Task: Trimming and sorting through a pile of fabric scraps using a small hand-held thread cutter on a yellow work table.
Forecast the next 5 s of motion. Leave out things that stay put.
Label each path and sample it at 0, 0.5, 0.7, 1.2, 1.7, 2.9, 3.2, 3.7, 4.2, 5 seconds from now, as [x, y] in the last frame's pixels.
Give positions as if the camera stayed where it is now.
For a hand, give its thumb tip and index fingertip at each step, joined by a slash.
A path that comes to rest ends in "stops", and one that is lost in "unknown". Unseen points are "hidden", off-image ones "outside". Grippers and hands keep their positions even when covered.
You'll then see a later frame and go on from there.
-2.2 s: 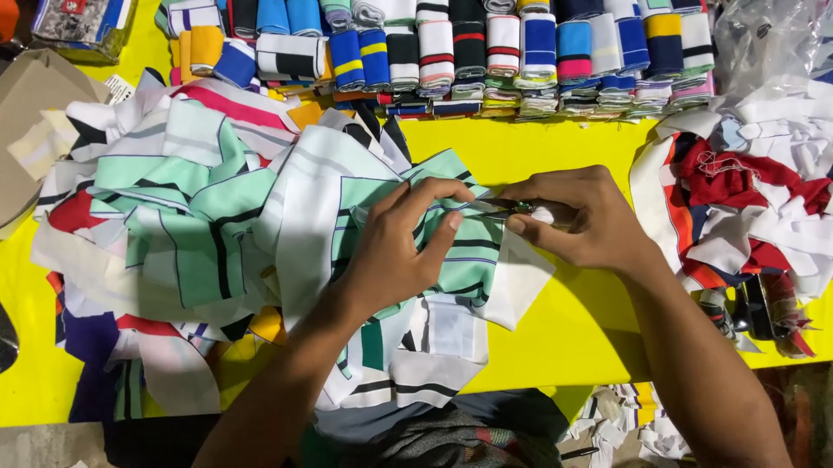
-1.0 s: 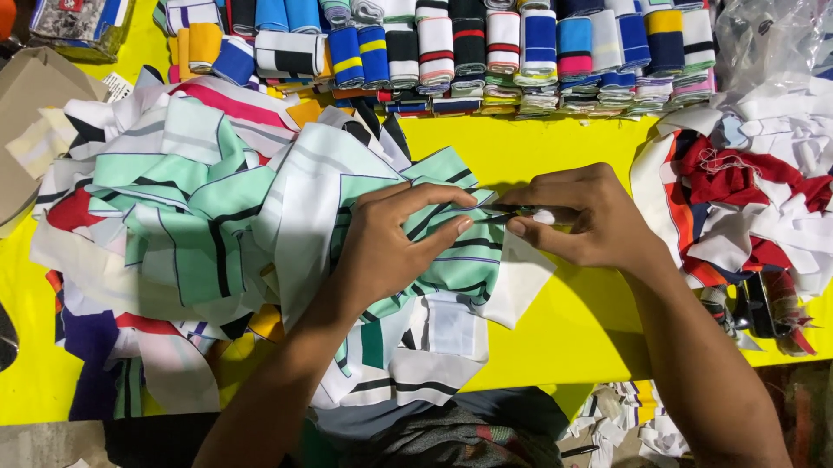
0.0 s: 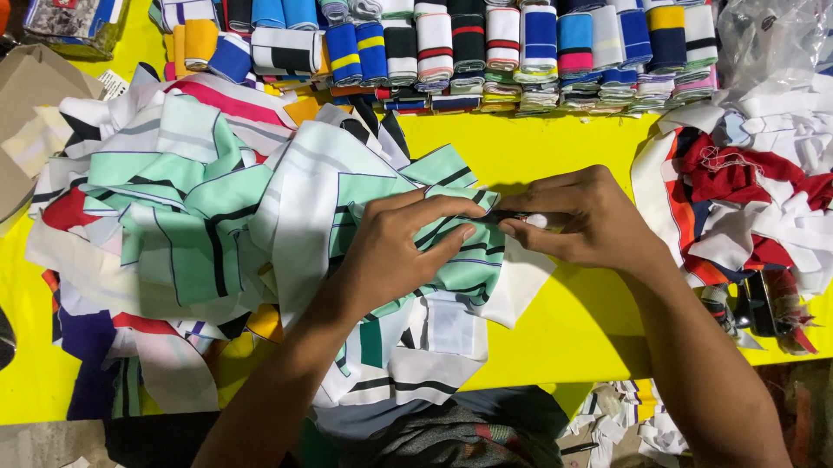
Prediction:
small thread snips with white handle: [521, 217] [517, 218] [517, 219] [512, 218] [511, 219] [541, 193] [538, 202] [574, 189] [550, 202] [565, 182]
mint green fabric piece with black stripes: [466, 256] [467, 258] [467, 258] [466, 259] [466, 259] [468, 244] [470, 250] [475, 251] [464, 252] [476, 241]
left hand: [468, 230]/[483, 214] [469, 230]/[484, 213] [469, 231]/[484, 214] [470, 231]/[483, 214] [471, 229]/[484, 212] [438, 234]/[462, 159] [434, 231]/[452, 155] [448, 250]/[455, 222] [470, 210]/[465, 222] [479, 242]/[464, 229]
right hand: [505, 223]/[490, 214] [500, 223]/[485, 213] [502, 224]/[485, 212] [496, 226]/[482, 211] [494, 228]/[480, 211] [577, 179]/[505, 167] [510, 227]/[508, 219] [541, 218]/[533, 203] [515, 220]/[510, 219] [521, 193]/[518, 186]

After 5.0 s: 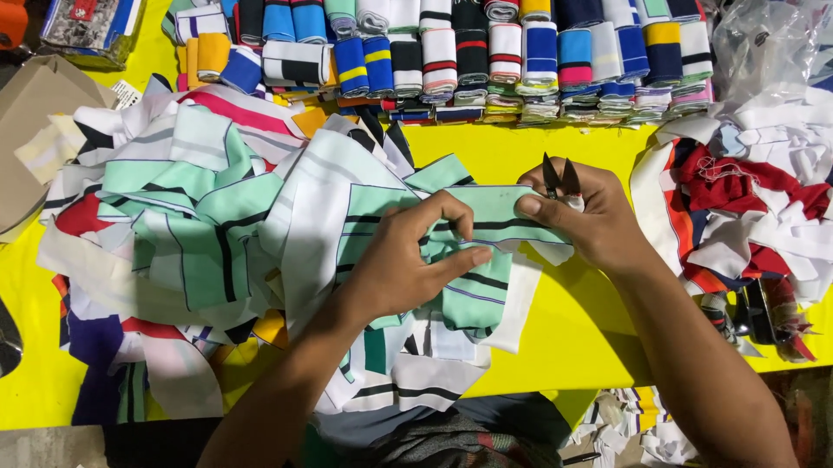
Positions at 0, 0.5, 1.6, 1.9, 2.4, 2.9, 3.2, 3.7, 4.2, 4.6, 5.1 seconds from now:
small thread snips with white handle: [565, 192] [555, 194] [528, 219] [523, 221] [519, 222] [516, 222] [515, 222] [515, 223] [518, 221] [521, 222] [525, 219]
mint green fabric piece with black stripes: [479, 250] [476, 258] [461, 268] stops
left hand: [482, 251]/[468, 238] [473, 235]/[481, 233] [469, 228]/[477, 210] [470, 224]/[478, 206] [477, 229]/[487, 214] [477, 227]/[487, 212] [477, 228]/[487, 213] [477, 231]/[487, 213] [457, 216]/[469, 208] [468, 221]/[471, 211] [466, 224]/[471, 209]
right hand: [522, 203]/[519, 196] [516, 201]/[509, 195] [523, 231]/[502, 215] [510, 225]/[488, 215] [502, 227]/[486, 217] [499, 227]/[484, 217] [499, 226]/[482, 213] [499, 225]/[482, 215] [503, 226]/[488, 215] [507, 229]/[490, 211] [510, 225]/[491, 209]

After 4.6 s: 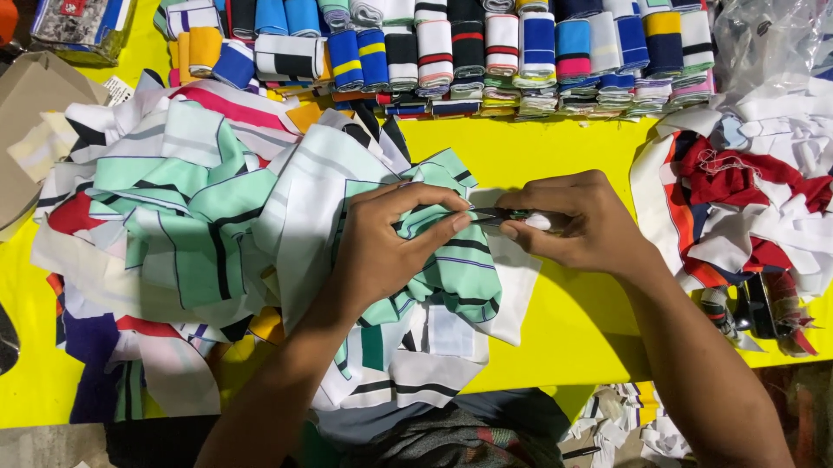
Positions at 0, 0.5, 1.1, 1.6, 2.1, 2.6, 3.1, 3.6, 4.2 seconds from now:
small thread snips with white handle: [519, 216] [523, 213] [520, 219] [517, 220] [517, 220] [515, 221] [514, 222] [510, 223] [538, 212]
left hand: [464, 215]/[468, 205] [463, 219]/[467, 203] [468, 225]/[478, 212] [470, 229]/[483, 216] [471, 231]/[484, 218] [470, 230]/[482, 218] [470, 231]/[483, 219] [471, 230]/[483, 219] [451, 211]/[469, 182]
right hand: [505, 223]/[487, 205] [508, 219]/[488, 203] [506, 223]/[489, 213] [503, 224]/[488, 214] [503, 224]/[484, 212] [501, 225]/[485, 213] [500, 225]/[482, 215] [497, 226]/[481, 218] [526, 222]/[505, 210]

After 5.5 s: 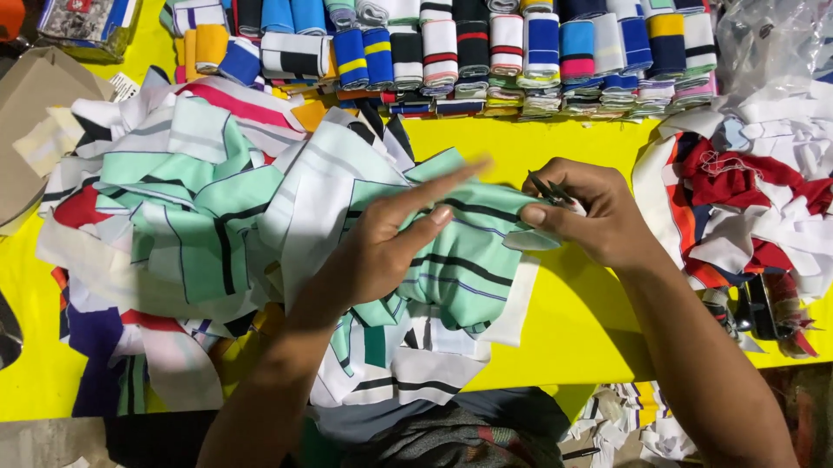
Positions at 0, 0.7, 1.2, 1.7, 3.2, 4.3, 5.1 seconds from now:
small thread snips with white handle: [557, 196] [555, 200] [561, 205] [555, 197] [525, 212] [520, 214] [518, 215]
left hand: [449, 216]/[479, 163] [457, 230]/[487, 237] [470, 236]/[487, 236] [455, 220]/[475, 221] [464, 215]/[479, 194] [473, 224]/[488, 202] [475, 222]/[491, 202]
right hand: [528, 212]/[527, 210] [532, 219]/[529, 195] [532, 218]/[529, 194] [533, 211]/[529, 183] [507, 217]/[485, 198] [501, 218]/[481, 201] [498, 219]/[477, 199]

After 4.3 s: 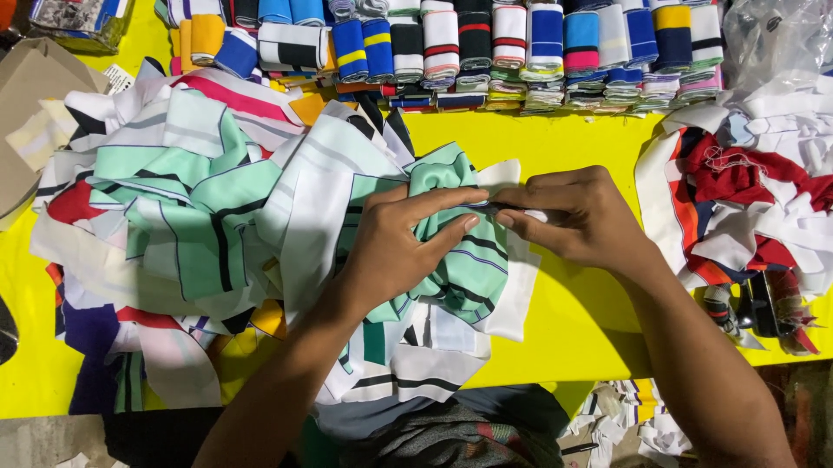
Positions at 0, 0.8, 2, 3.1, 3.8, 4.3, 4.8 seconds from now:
small thread snips with white handle: [521, 209] [518, 210] [533, 203] [551, 211] [565, 188] [563, 182] [560, 180]
mint green fabric piece with black stripes: [463, 252] [465, 253] [465, 252] [483, 261] [482, 249] stops
left hand: [473, 219]/[488, 197] [475, 217]/[491, 197] [452, 203]/[475, 167] [483, 250]/[493, 215] [452, 213]/[497, 229] [462, 226]/[490, 236] [472, 229]/[491, 229]
right hand: [502, 214]/[481, 196] [498, 215]/[478, 194] [515, 209]/[500, 197] [515, 228]/[511, 227] [530, 201]/[523, 196] [529, 194]/[522, 188] [529, 190]/[521, 187]

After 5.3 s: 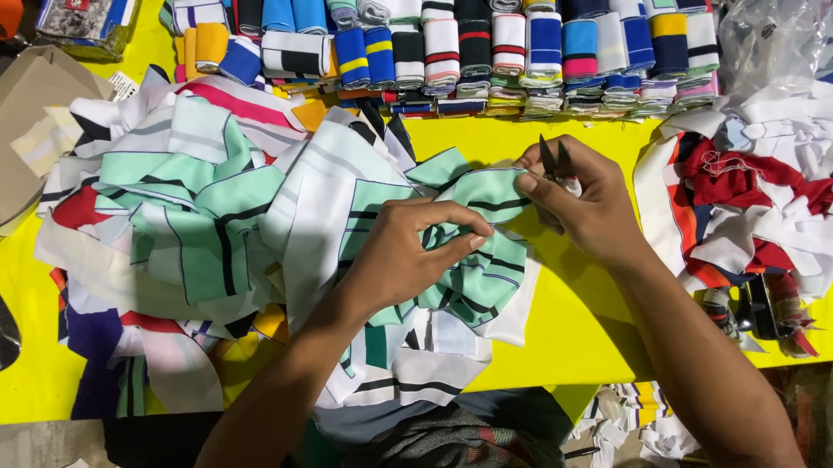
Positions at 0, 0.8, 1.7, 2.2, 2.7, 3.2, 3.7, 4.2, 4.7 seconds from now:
small thread snips with white handle: [561, 174] [524, 215] [516, 209] stops
left hand: [479, 237]/[492, 232] [472, 223]/[479, 204] [470, 209]/[482, 201] [473, 210]/[486, 198] [478, 215]/[489, 199] stops
right hand: [526, 178]/[523, 168] [523, 225]/[497, 209] [514, 216]/[492, 202] [513, 219]/[490, 201] [510, 217]/[488, 203] [510, 211]/[488, 199] stops

